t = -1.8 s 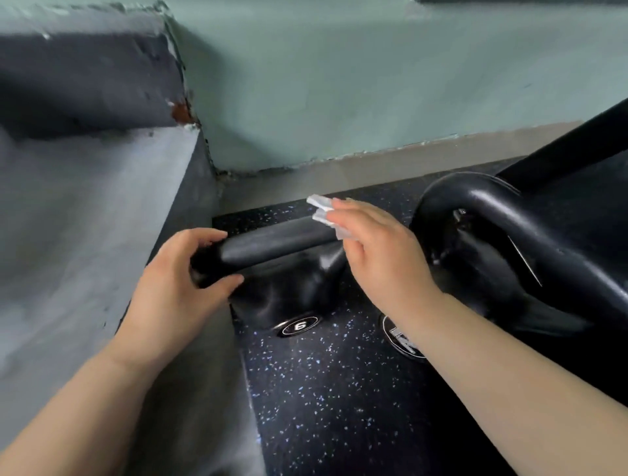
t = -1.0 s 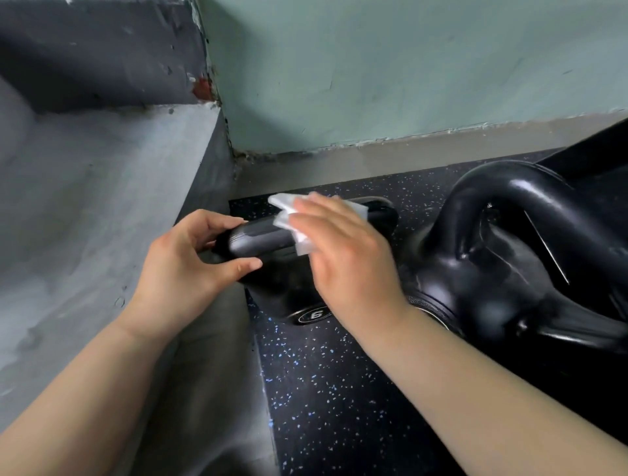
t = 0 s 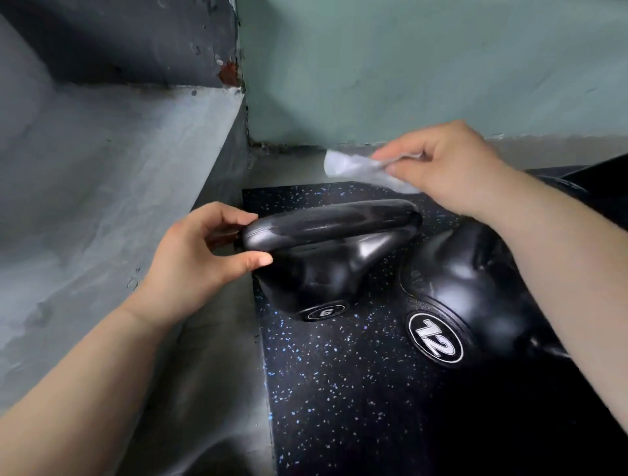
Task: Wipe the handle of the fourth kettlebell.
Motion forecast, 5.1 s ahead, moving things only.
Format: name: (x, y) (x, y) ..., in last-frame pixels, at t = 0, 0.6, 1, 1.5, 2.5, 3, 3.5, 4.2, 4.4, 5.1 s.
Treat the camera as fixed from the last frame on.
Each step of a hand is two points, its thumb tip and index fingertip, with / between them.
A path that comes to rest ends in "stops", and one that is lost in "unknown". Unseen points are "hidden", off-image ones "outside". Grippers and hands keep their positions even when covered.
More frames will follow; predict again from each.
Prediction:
white wet wipe: (368, 170) (368, 194) (269, 234) (335, 231) (305, 254) (334, 250) (356, 240) (394, 193) (393, 192) (397, 257)
left hand: (270, 263)/(259, 232) (273, 262)/(255, 233) (275, 262)/(249, 239) (277, 264)/(252, 234) (275, 269)/(253, 235) (281, 272)/(254, 236) (264, 265)/(254, 230) (302, 258)/(296, 198) (300, 241)/(296, 203) (305, 244)/(301, 203)
right hand: (378, 164)/(357, 140) (389, 191)/(355, 184) (292, 237)/(269, 236) (308, 256)/(337, 231) (303, 250)/(302, 253) (349, 242)/(345, 226) (355, 245)/(362, 220) (416, 228)/(395, 201) (402, 237)/(391, 204) (402, 268)/(400, 240)

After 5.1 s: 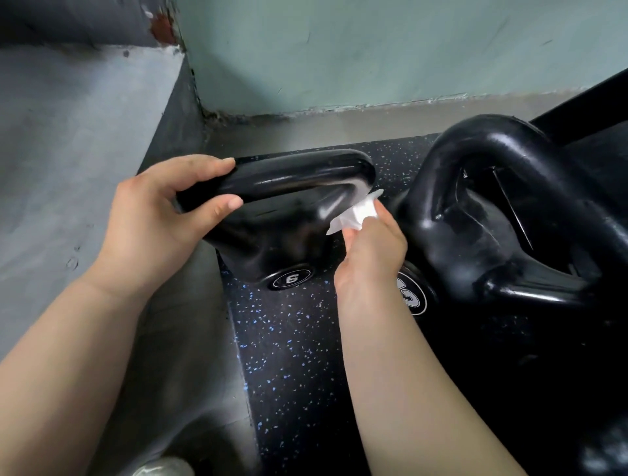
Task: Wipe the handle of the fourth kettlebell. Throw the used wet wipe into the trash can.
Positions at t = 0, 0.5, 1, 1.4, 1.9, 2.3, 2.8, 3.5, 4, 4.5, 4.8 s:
white wet wipe: (355, 213) (307, 127) (171, 156) (183, 171) (168, 188) (252, 189) (229, 200) (328, 300) (382, 230) (519, 127) hidden
left hand: (244, 196)/(237, 153) (220, 139)/(188, 56) (175, 169)/(164, 179) (210, 205)/(207, 191) (168, 199)/(172, 215) (230, 210)/(250, 206) (199, 202)/(221, 199) (317, 294)/(329, 301) (362, 213)/(390, 242) (560, 108)/(509, 104) unknown
right hand: (361, 223)/(357, 195) (352, 121)/(352, 90) (249, 151)/(240, 155) (254, 158)/(240, 154) (259, 160)/(241, 157) (277, 177)/(254, 155) (288, 177)/(267, 154) (307, 176)/(286, 154) (385, 234)/(387, 235) (572, 91)/(460, 110) unknown

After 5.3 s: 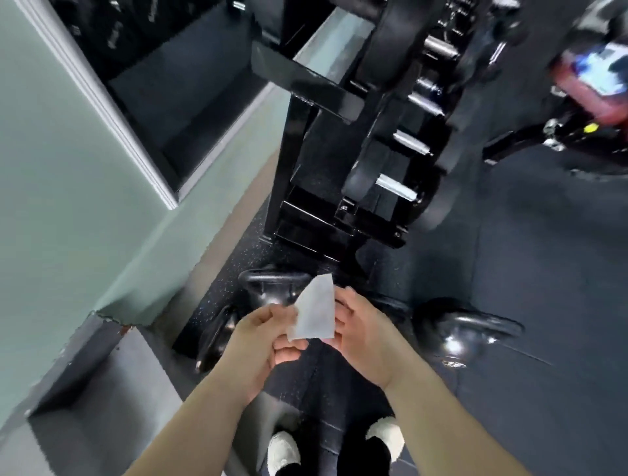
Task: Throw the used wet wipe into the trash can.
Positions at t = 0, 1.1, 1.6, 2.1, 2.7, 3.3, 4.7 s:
white wet wipe: (314, 309) outside outside outside outside outside outside
left hand: (298, 309)/(297, 325) outside outside outside outside outside outside
right hand: (327, 293)/(308, 296) outside outside outside outside outside outside

